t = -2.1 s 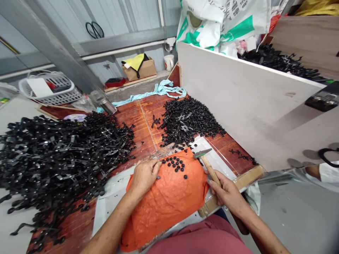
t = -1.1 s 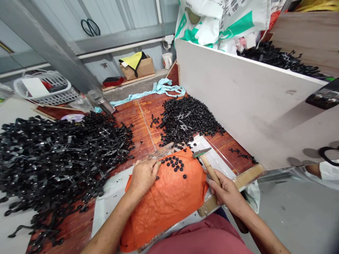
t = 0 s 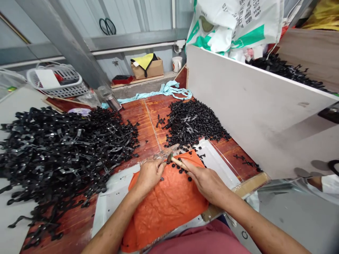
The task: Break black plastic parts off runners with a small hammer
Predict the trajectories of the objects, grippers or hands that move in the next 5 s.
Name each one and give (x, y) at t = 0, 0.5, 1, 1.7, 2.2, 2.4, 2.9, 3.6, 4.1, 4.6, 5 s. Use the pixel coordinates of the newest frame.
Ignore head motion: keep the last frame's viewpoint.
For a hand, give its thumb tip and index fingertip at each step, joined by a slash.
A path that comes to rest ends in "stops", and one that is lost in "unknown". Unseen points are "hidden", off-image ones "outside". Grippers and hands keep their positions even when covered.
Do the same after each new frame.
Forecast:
small wooden-handled hammer: (188, 169) (187, 169) (218, 178) (217, 179) (206, 175) (197, 172) (193, 170) (188, 178) (192, 182) (201, 178) (193, 184)
black plastic runner piece: (162, 171) (163, 170) (164, 169) (169, 168) (169, 167) (170, 167) (170, 167) (174, 183) (177, 190) (175, 184) (179, 186)
left hand: (164, 164)/(163, 171) (163, 163)/(163, 169) (166, 166)/(167, 165) (170, 163)/(170, 164) (171, 164)/(168, 163) (171, 163)/(168, 164) (171, 164)/(167, 165) (173, 179)/(172, 179) (181, 191)/(181, 194) (181, 185)/(178, 177) (184, 184)/(182, 191)
right hand: (191, 174)/(180, 158) (188, 172)/(178, 157) (218, 180)/(211, 166) (217, 182)/(210, 169) (209, 180)/(199, 163) (201, 178)/(191, 161) (197, 178)/(186, 162) (178, 183)/(177, 181) (183, 188)/(182, 188) (190, 183)/(189, 183) (182, 191)/(184, 192)

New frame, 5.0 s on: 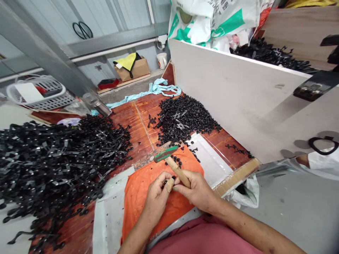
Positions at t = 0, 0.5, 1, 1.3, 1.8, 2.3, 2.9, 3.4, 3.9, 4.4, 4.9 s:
small wooden-handled hammer: (184, 179) (204, 169) (184, 170) (181, 174) (208, 170) stops
black plastic runner piece: (169, 182) (160, 162) (166, 177) (167, 181) (158, 161) (159, 161) (159, 161) (159, 161) (159, 162) (160, 164) (162, 166)
left hand: (174, 179)/(173, 187) (160, 161)/(156, 170) (159, 176)/(161, 167) (171, 180)/(172, 180) (162, 154)/(158, 157) (162, 154)/(159, 157) (163, 154)/(160, 157) (163, 154)/(160, 157) (165, 155)/(161, 158) (163, 157)/(160, 161) (166, 159)/(162, 162)
right hand: (173, 186)/(176, 187) (194, 172)/(191, 166) (174, 178)/(174, 177) (173, 183)/(171, 181) (203, 173)/(198, 167) stops

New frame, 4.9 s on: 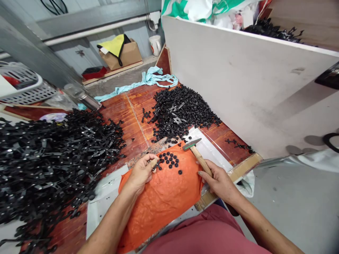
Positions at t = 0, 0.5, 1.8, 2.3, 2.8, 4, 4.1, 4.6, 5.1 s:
small wooden-handled hammer: (205, 167) (198, 167) (178, 166) (174, 164) (185, 162) (194, 161) (184, 162) (177, 162) (193, 153)
black plastic runner piece: (157, 165) (157, 166) (156, 166) (159, 178) (151, 173) (157, 167) (157, 167) (158, 166) (145, 157)
left hand: (161, 158)/(157, 161) (160, 159)/(156, 160) (160, 157)/(156, 160) (155, 174)/(155, 167) (151, 163)/(155, 163) (153, 156)/(153, 154) (153, 156)/(152, 153) (152, 156)/(152, 156) (148, 156)/(151, 146)
right hand: (199, 173)/(196, 165) (199, 172)/(191, 158) (186, 174)/(172, 159) (167, 171)/(167, 173) (180, 169)/(177, 169) (195, 167)/(187, 152) (189, 167)/(178, 151) (186, 168)/(170, 152) (191, 157)/(184, 142)

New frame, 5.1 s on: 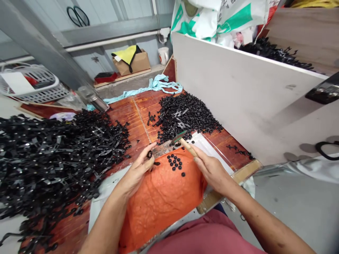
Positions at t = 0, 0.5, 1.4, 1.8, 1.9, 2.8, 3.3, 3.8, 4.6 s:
small wooden-handled hammer: (197, 157) (208, 168) (206, 169) (203, 168) (196, 165) (190, 160) stops
black plastic runner piece: (152, 158) (156, 154) (156, 155) (156, 155) stops
left hand: (155, 157)/(157, 148) (162, 156)/(163, 158) (161, 156)/(163, 159) (161, 158)/(164, 160) (162, 157)/(164, 159) (160, 159)/(163, 160) (159, 158)/(163, 159) stops
right hand: (195, 160)/(188, 145) (208, 172)/(201, 162) (206, 171)/(199, 161) (204, 172)/(196, 159) (199, 170)/(189, 154) (191, 166)/(181, 151) stops

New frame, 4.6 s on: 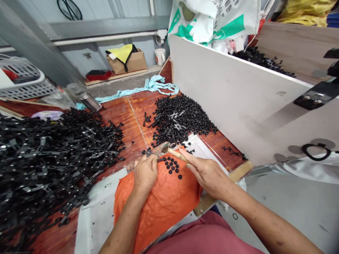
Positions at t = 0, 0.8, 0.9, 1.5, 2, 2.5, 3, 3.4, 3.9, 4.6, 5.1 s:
small wooden-handled hammer: (187, 160) (200, 167) (199, 168) (219, 170) (220, 169) (218, 170) (219, 170) (220, 171) (220, 172) (208, 180) (192, 196)
black plastic runner piece: (153, 155) (150, 169) (150, 174) (140, 183) hidden hidden hidden hidden hidden hidden hidden
black plastic runner piece: (147, 119) (147, 119) (147, 119) (147, 119) (147, 119) (148, 120) (148, 163) (165, 194) (166, 187) (181, 199) (178, 214)
left hand: (154, 158)/(157, 162) (148, 166)/(148, 173) (149, 170)/(148, 178) (138, 169)/(139, 175) (116, 121)/(118, 121) (148, 121)/(147, 118) (139, 164)/(144, 162) (149, 190)/(163, 179) (153, 191)/(164, 186) (185, 204)/(180, 212) (182, 215)/(180, 220)
right hand: (188, 167)/(178, 151) (196, 172)/(190, 170) (194, 173)/(190, 174) (211, 173)/(208, 171) (214, 172)/(210, 169) (211, 172)/(208, 170) (212, 173)/(209, 169) (212, 174)/(210, 170) (213, 175)/(210, 170) (202, 186)/(200, 188) (186, 208)/(183, 208)

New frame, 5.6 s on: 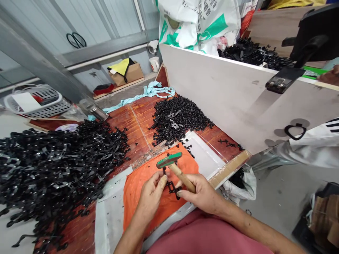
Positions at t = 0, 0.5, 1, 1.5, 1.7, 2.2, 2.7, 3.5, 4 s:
small wooden-handled hammer: (187, 183) (205, 170) (205, 170) (205, 170) (206, 170) (205, 170) (192, 169) (192, 167) (197, 170)
black plastic runner piece: (171, 185) (161, 178) (166, 174) stops
left hand: (169, 176)/(172, 178) (158, 170)/(161, 181) (164, 168)/(163, 178) stops
right hand: (178, 193)/(177, 191) (202, 175)/(202, 179) (203, 176)/(201, 177) (202, 176)/(201, 177) (202, 176)/(201, 177) (202, 175)/(201, 178) (196, 177)/(185, 161) (196, 174)/(186, 159) (199, 176)/(191, 161)

